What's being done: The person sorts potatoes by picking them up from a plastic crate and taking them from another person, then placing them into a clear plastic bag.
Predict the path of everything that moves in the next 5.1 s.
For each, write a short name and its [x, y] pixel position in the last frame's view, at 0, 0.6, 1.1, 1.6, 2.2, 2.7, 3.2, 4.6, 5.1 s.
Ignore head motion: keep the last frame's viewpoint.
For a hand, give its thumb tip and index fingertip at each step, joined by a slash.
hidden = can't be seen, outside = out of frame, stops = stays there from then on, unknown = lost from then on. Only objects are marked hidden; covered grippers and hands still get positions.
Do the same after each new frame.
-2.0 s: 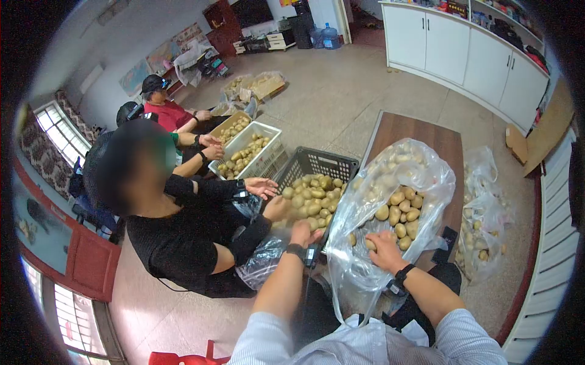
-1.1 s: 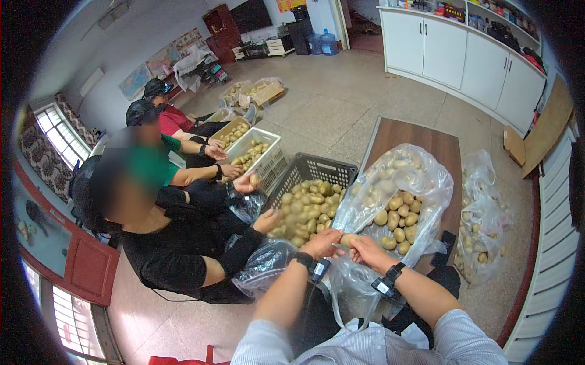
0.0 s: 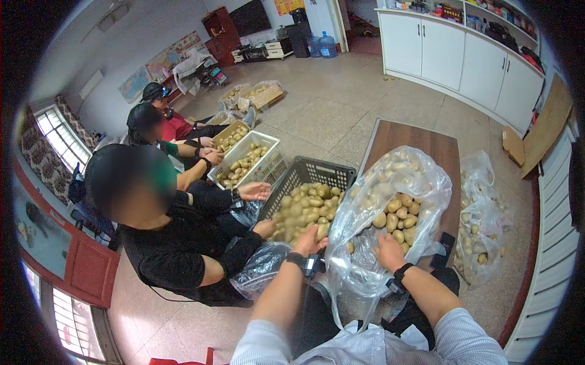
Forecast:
oval yellow potato: [384, 239] [385, 245] [383, 249] [361, 246] [339, 245] [322, 230] [309, 230] hidden hidden
round yellow potato: hidden hidden hidden [390, 243] hidden hidden [384, 244] [360, 246] [341, 246]
left hand: [322, 232]/[323, 229] [316, 240]/[310, 232] [309, 226]/[311, 228] [336, 232]/[337, 232] [344, 230]/[349, 241] [314, 220]/[323, 227] [301, 222]/[309, 227] [330, 231]/[331, 233] [343, 232]/[346, 241]
right hand: [378, 248]/[380, 238] [387, 251]/[387, 247] [383, 255]/[386, 247] [360, 249]/[357, 244] [352, 236]/[350, 242] [382, 247]/[384, 244] [393, 251]/[395, 241] [363, 244]/[363, 243] [352, 241]/[351, 245]

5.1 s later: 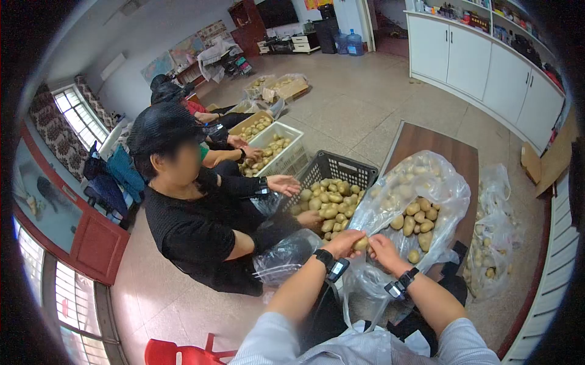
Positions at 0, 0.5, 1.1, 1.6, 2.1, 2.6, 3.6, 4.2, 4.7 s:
round yellow potato: [361, 244] [337, 228] [325, 224] hidden hidden hidden hidden hidden hidden
oval yellow potato: hidden hidden hidden [417, 241] [411, 242] [403, 238] [372, 241] [342, 223] [330, 224]
left hand: [364, 230]/[366, 239] [333, 218]/[338, 222] [329, 228]/[323, 228] [338, 228]/[336, 229] [339, 222]/[340, 224] [349, 224]/[349, 224] [373, 232]/[371, 234] [344, 225]/[340, 219] [327, 222]/[326, 219]
right hand: [371, 240]/[370, 244] [411, 244]/[420, 231] [414, 247]/[428, 234] [414, 248]/[425, 237] [410, 251]/[414, 236] [401, 247]/[405, 231] [386, 242]/[385, 243] [404, 255]/[411, 245] [408, 255]/[411, 243]

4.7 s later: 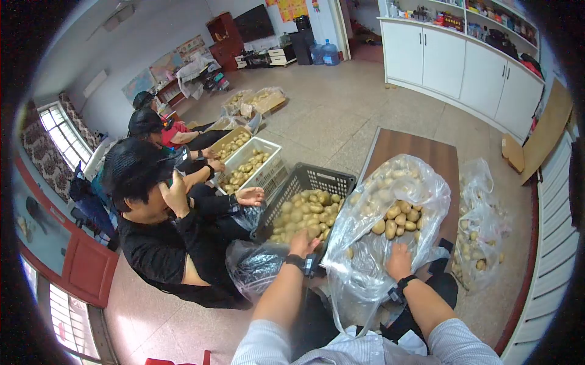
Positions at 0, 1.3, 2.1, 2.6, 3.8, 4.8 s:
small yellow potato: hidden [391, 248] [356, 249] [352, 253] hidden hidden
oval yellow potato: hidden hidden [392, 248] [392, 248] [385, 251] [377, 259]
left hand: [309, 233]/[308, 229] [316, 229]/[316, 229] [346, 236]/[347, 241] [354, 241]/[356, 247] [312, 229]/[314, 227] [307, 229]/[310, 232]
right hand: [392, 258]/[395, 245] [394, 249]/[396, 249] [355, 252]/[355, 252] [350, 252]/[358, 253] [389, 256]/[388, 243] [377, 255]/[375, 256]

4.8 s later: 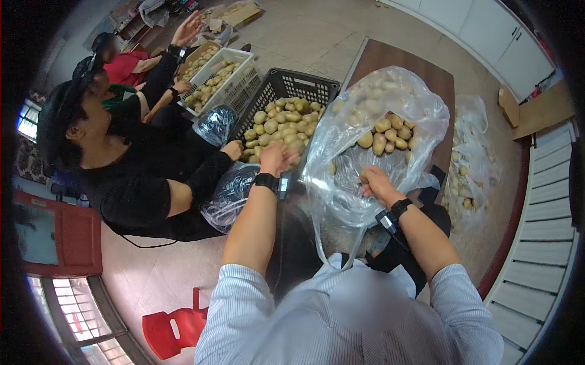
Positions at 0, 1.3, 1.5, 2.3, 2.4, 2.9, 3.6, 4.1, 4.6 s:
oval yellow potato: [365, 178] [292, 146] [294, 145] hidden hidden hidden hidden hidden hidden
small yellow potato: [332, 168] [332, 168] [332, 168] [345, 170] [346, 170] [353, 171] [315, 152] [294, 146] hidden
left hand: [282, 140]/[285, 143] [298, 144]/[295, 140] [290, 144]/[290, 138] [288, 145]/[287, 142] [290, 146]/[288, 144] [280, 151]/[279, 143] [311, 142]/[316, 149] [297, 154]/[290, 150] [284, 152]/[284, 151]
right hand: [364, 173]/[362, 174] [344, 168]/[340, 161] [338, 173]/[333, 166] [348, 181]/[340, 171] [349, 182]/[343, 169] [347, 177]/[349, 165] [318, 156]/[317, 152] [332, 175]/[330, 167] [321, 181]/[318, 171]

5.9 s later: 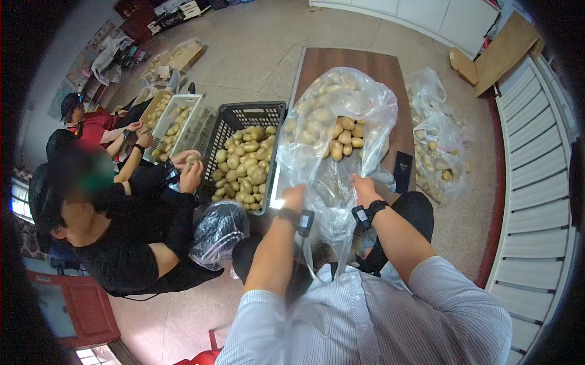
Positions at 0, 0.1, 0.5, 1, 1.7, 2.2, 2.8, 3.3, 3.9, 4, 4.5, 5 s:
clear plastic bag of potatoes: [336, 146] [337, 146] [337, 152] [335, 168] [334, 174] [334, 174] [329, 170] [331, 172] stops
left hand: [304, 188]/[299, 186] [305, 192]/[298, 188] [301, 200]/[300, 198] [299, 217]/[299, 218] [287, 208]/[275, 208] [314, 210]/[311, 199] [271, 170]/[263, 159] [280, 177]/[270, 169] [292, 193]/[280, 186] [289, 192]/[279, 186] [289, 187]/[282, 180] [283, 190]/[277, 186]
right hand: [352, 174]/[352, 179] [352, 175]/[353, 179] [356, 182]/[357, 186] [351, 211]/[349, 214] [349, 221]/[365, 212] [333, 156]/[333, 145] [350, 107]/[353, 106] [352, 134]/[351, 126] [337, 214]/[336, 199] [332, 210]/[331, 195] [327, 200]/[329, 182] [322, 207]/[319, 191]

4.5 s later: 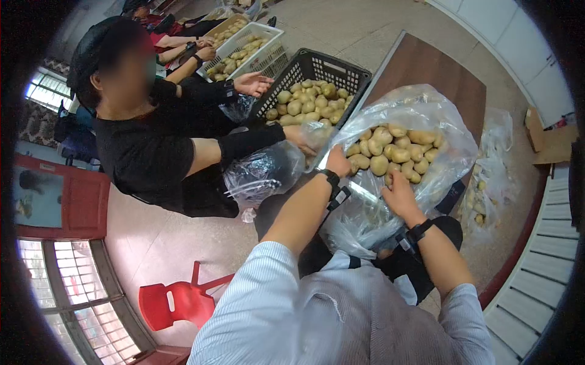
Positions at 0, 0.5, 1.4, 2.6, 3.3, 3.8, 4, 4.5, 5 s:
long yellow potato: [358, 162] [358, 162] [354, 163] [341, 137] [291, 124] hidden hidden hidden hidden
left hand: [348, 158]/[343, 148] [342, 158]/[337, 151] [328, 130]/[328, 131] [337, 130]/[343, 140] [290, 121]/[295, 123] [289, 123]/[293, 124] [302, 123]/[304, 122] [336, 128]/[340, 129] [335, 131]/[338, 133]
right hand: [383, 189]/[391, 172] [375, 193]/[379, 176] [354, 179]/[351, 166] [355, 149]/[355, 138] [387, 177]/[392, 163] [383, 183]/[384, 165] [382, 183]/[381, 163] [375, 188]/[374, 172] [372, 191]/[372, 176]

